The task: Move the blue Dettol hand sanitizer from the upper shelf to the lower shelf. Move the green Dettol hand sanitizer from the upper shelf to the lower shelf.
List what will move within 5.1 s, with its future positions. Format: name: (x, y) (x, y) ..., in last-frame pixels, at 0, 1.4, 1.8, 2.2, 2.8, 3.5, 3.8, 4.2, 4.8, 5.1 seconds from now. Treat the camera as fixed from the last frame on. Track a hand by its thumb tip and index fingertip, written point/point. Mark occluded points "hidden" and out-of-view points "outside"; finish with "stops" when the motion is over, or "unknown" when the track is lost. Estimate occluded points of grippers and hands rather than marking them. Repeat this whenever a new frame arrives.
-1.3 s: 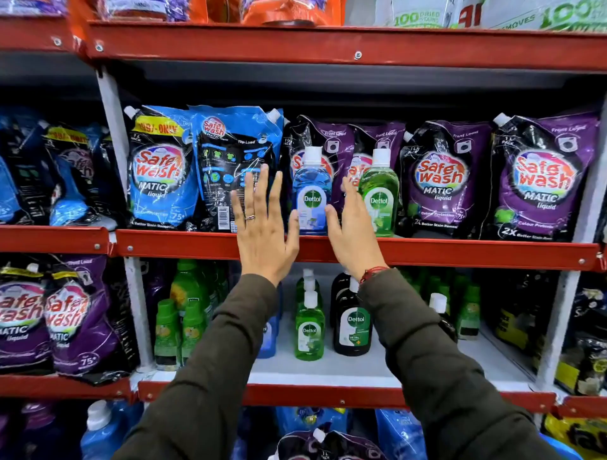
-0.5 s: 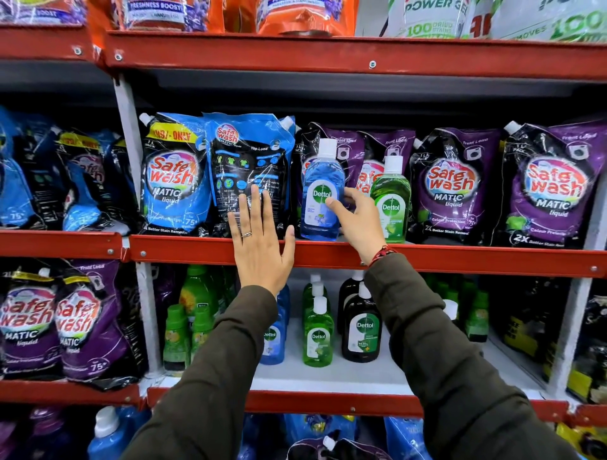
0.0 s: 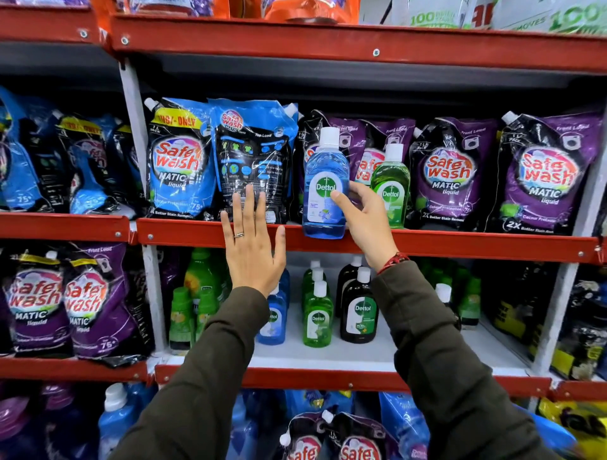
blue Dettol bottle: (326, 188) (269, 325) (269, 328) (277, 320) stops
green Dettol bottle: (391, 190) (391, 190) (391, 190) (391, 190) (391, 190) (390, 186) (393, 175) (381, 191) (342, 288) (333, 319)
left hand: (278, 226)/(256, 194) (257, 355)/(245, 333) (257, 357)/(244, 334) (269, 342)/(254, 311) (332, 252)/(317, 216) (338, 233)/(327, 203) (338, 233)/(326, 203) (328, 249)/(321, 212) (310, 323)/(302, 291) (315, 356)/(304, 329)
right hand: (333, 191)/(337, 185) (280, 336)/(288, 324) (279, 335)/(287, 325) (303, 326)/(313, 304) (367, 238)/(387, 214) (397, 191)/(397, 187) (399, 173)/(401, 170) (390, 190)/(388, 184) (351, 290)/(352, 279) (342, 324)/(344, 313)

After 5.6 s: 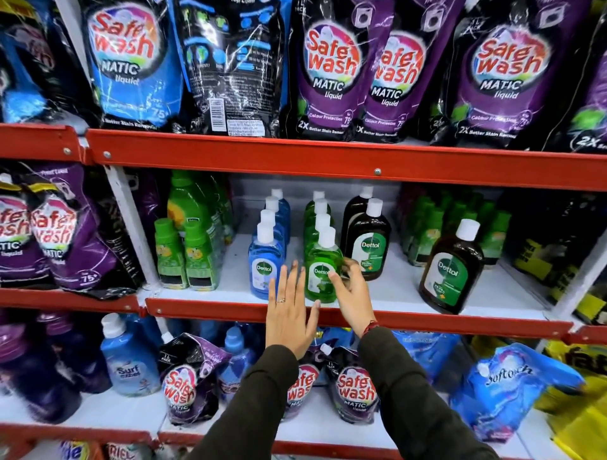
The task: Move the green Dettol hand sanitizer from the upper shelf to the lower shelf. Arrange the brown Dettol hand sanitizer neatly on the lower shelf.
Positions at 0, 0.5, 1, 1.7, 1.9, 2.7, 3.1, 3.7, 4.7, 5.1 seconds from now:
brown Dettol bottle: (452, 270) (452, 270) (452, 270) (452, 270) (429, 268) (380, 266) (382, 265) (384, 266) (375, 264) (375, 264)
left hand: (315, 299)/(299, 268) (315, 301)/(300, 269) (317, 303)/(299, 272) (314, 303)/(294, 273) (313, 303)/(293, 273) (315, 303)/(296, 273) (340, 307)/(325, 272) (382, 280)/(354, 260) (312, 268)/(298, 252) (306, 271)/(303, 257)
right hand: (332, 273)/(338, 261) (333, 271)/(338, 259) (415, 264)/(429, 246) (448, 275)/(468, 265) (425, 273)/(441, 263) (389, 273)/(393, 251) (389, 272)/(405, 250) (401, 275)/(398, 257) (344, 279)/(345, 263) (340, 273)/(335, 263)

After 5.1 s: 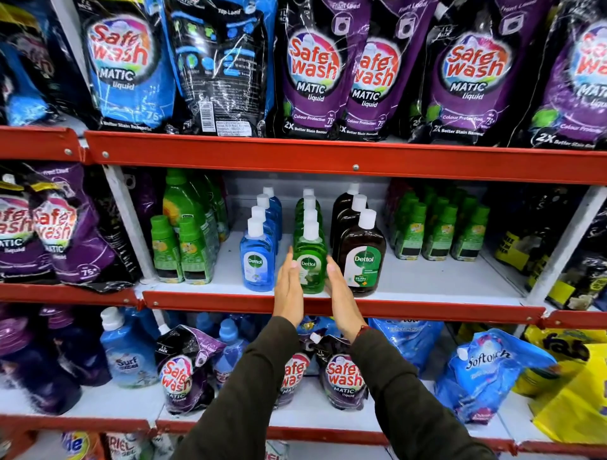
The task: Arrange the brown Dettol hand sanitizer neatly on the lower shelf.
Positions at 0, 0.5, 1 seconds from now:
left hand: (294, 263)/(292, 250) (296, 262)/(291, 249) (230, 255)/(224, 243)
right hand: (323, 263)/(321, 255) (322, 266)/(323, 255) (272, 263)/(274, 255)

